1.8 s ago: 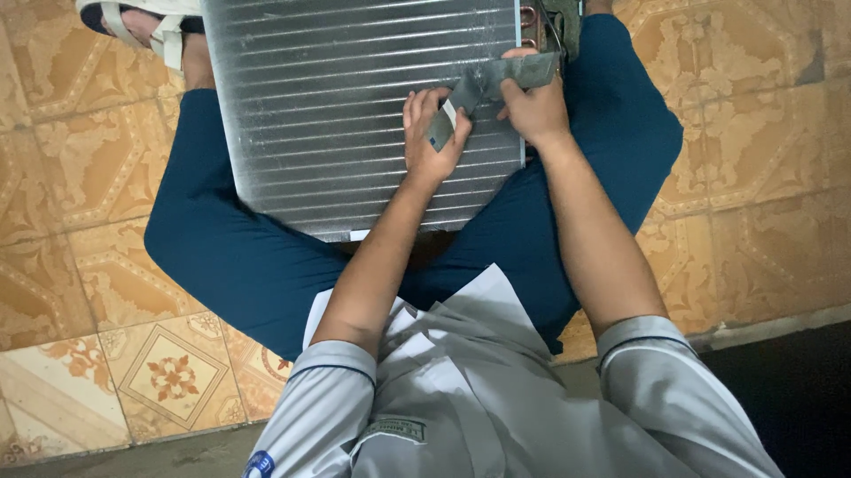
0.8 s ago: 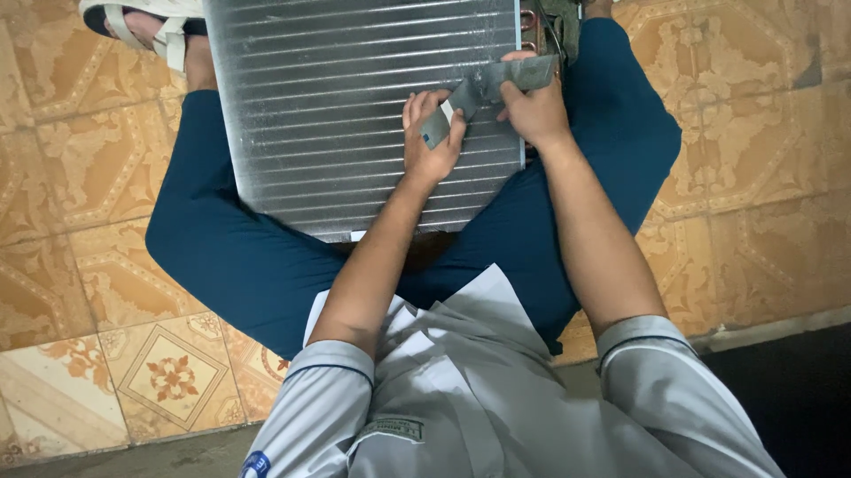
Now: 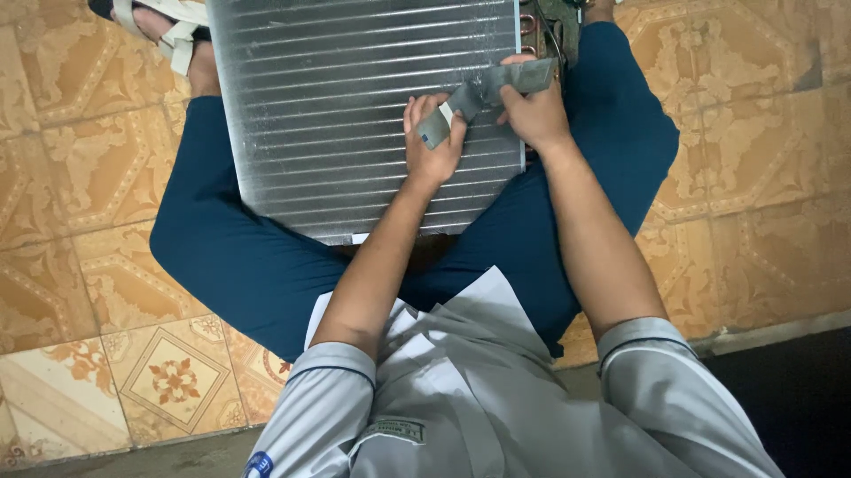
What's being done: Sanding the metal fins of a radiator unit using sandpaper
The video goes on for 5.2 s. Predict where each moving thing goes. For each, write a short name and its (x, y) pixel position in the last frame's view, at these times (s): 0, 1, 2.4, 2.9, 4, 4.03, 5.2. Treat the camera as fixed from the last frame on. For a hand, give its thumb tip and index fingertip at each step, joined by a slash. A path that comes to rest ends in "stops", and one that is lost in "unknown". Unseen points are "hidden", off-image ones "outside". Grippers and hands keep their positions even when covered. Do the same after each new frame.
narrow gray metal strip with white band: (447, 114) (450, 122) (387, 140) (386, 138) (434, 116) (432, 115) (444, 116)
left hand: (458, 116)/(449, 101) (464, 124)/(455, 106) (404, 142)/(385, 110) (399, 141)/(381, 109) (446, 118)/(435, 91) (447, 116)/(435, 91) (456, 117)/(439, 84)
right hand: (507, 91)/(502, 65) (506, 89)/(502, 63) (504, 86)/(493, 98) (508, 67)/(499, 79) (495, 82)/(491, 59) stops

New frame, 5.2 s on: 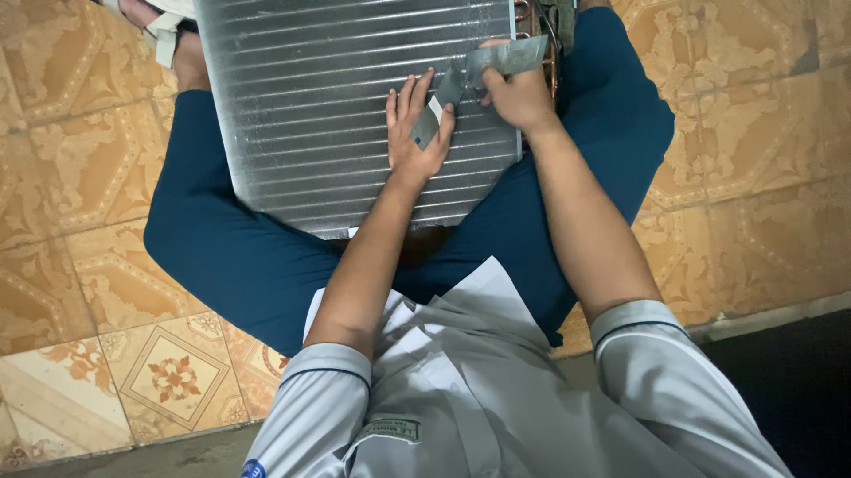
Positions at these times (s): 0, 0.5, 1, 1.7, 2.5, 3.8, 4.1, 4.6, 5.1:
left hand: (449, 108)/(431, 75) (448, 106)/(432, 73) (450, 107)/(431, 74) (449, 107)/(429, 73) (451, 110)/(430, 74) (454, 112)/(431, 75) (456, 113)/(432, 75) (458, 117)/(449, 128) (448, 114)/(439, 92)
right hand: (488, 74)/(482, 49) (492, 71)/(485, 48) (487, 72)/(482, 48) (489, 73)/(481, 48) (490, 72)/(483, 50) (488, 70)/(483, 48) (485, 72)/(479, 49) (481, 78)/(476, 54) (499, 66)/(496, 39)

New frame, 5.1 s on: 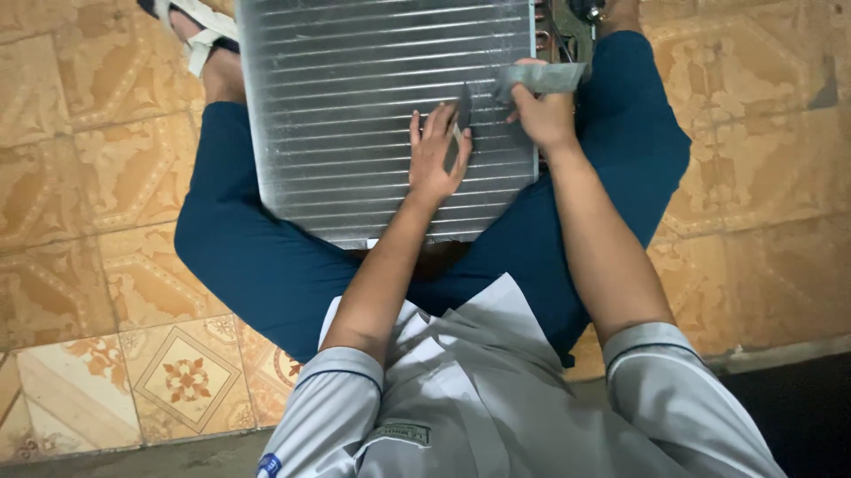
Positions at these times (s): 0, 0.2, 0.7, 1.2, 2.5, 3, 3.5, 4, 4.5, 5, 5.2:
narrow gray metal strip with white band: (457, 127) (456, 134) (454, 140) (460, 141) (459, 145) (458, 144) (457, 144) (457, 145) (455, 135) (448, 131) (447, 130)
left hand: (469, 134)/(460, 113) (463, 139)/(456, 110) (462, 140)/(457, 98) (466, 143)/(465, 103) (464, 145)/(464, 104) (464, 143)/(462, 103) (466, 142)/(461, 104) (466, 142)/(466, 103) (468, 140)/(450, 103) (453, 139)/(450, 128) (453, 137)/(452, 130)
right hand: (519, 91)/(517, 66) (514, 93)/(514, 69) (512, 95)/(511, 72) (512, 95)/(509, 75) (518, 90)/(536, 44) (520, 96)/(523, 60) (520, 98)/(512, 69) (515, 97)/(507, 72) (546, 68)/(530, 62) (536, 74)/(564, 41) (549, 62)/(556, 48)

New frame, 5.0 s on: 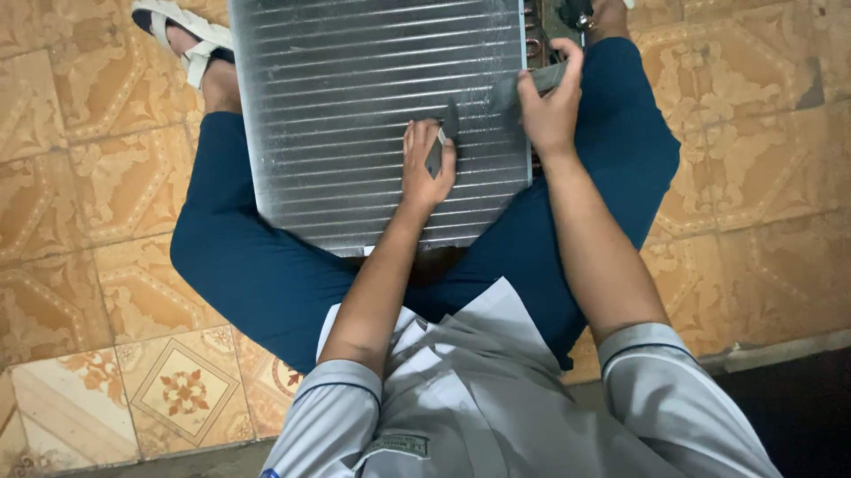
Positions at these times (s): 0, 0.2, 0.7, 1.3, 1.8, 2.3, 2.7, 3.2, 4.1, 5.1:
narrow gray metal strip with white band: (443, 137) (442, 136) (443, 135) (447, 136) (448, 134) (447, 135) (447, 134) (446, 134) (440, 136) (451, 116)
wide gray metal strip: (528, 85) (523, 83) (511, 89) (514, 88) (514, 87) (512, 90) (512, 91) (512, 92) (517, 121) (523, 122)
right hand: (527, 78)/(554, 45) (540, 67)/(546, 53) (526, 80)/(530, 58) (530, 81)/(532, 63) (529, 77)/(538, 60) (527, 81)/(533, 65) (524, 82)/(524, 72) (523, 83)/(522, 73) (505, 134)/(516, 115) (513, 117)/(511, 118)

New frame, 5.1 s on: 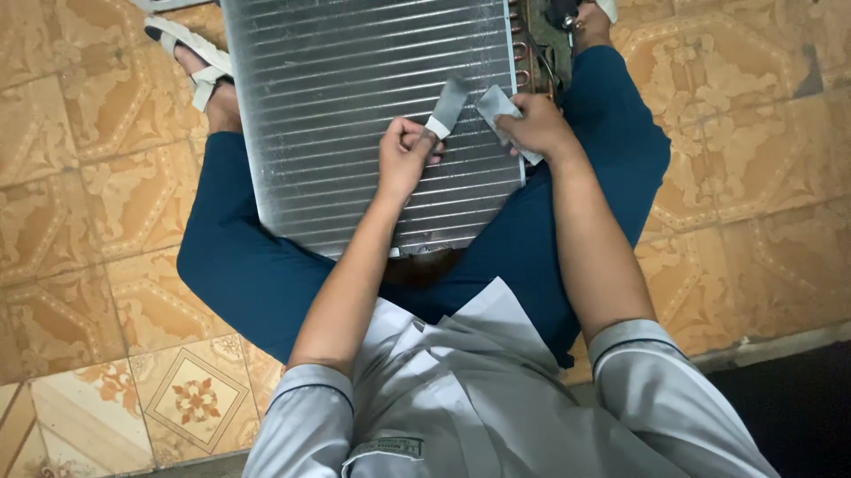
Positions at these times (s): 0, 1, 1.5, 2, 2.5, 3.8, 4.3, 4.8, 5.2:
narrow gray metal strip with white band: (440, 121) (430, 124) (424, 126) (422, 127) (424, 129) stops
wide gray metal strip: (511, 125) (509, 124) (509, 129) (509, 128) (510, 130) (552, 60) outside (521, 116) (518, 122)
left hand: (431, 136)/(424, 132) (423, 134)/(422, 112) (420, 139)/(417, 119) (417, 139)/(416, 125) stops
right hand: (501, 120)/(499, 121) (497, 121)/(503, 113) (499, 126)/(499, 117) (497, 126)/(492, 115) (494, 127)/(493, 124) (529, 72)/(532, 41) outside (506, 119)/(505, 107) (505, 120)/(515, 118)

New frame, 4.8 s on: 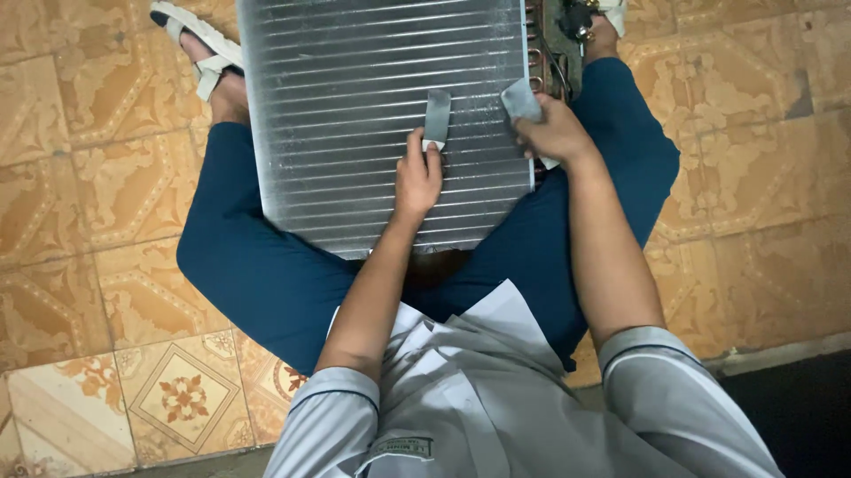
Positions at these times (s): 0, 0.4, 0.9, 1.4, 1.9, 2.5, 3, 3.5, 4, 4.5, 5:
narrow gray metal strip with white band: (435, 134) (437, 136) (434, 136) (434, 136) (434, 136) (435, 136) (434, 136) (432, 136) (444, 146) (453, 149) (454, 146)
wide gray metal strip: (531, 122) (528, 128) (525, 128) (523, 130) (523, 130) (524, 128) (512, 128) (515, 126) (512, 134) stops
left hand: (431, 149)/(427, 132) (433, 151)/(429, 131) (430, 149)/(424, 132) (429, 150)/(425, 133) (430, 149)/(424, 132) (430, 151)/(425, 133) (429, 150)/(426, 133) (428, 147)/(424, 132) (444, 152)/(445, 141) (459, 143)/(457, 147) (454, 141)/(457, 142)
right hand: (516, 124)/(515, 113) (515, 125)/(524, 124) (508, 124)/(516, 124) (509, 128)/(519, 125) (507, 131)/(517, 129) (507, 127)/(517, 121) (502, 130)/(499, 121) (501, 120)/(503, 112) (500, 128)/(504, 126) (491, 133)/(498, 133) (496, 133)/(497, 130)

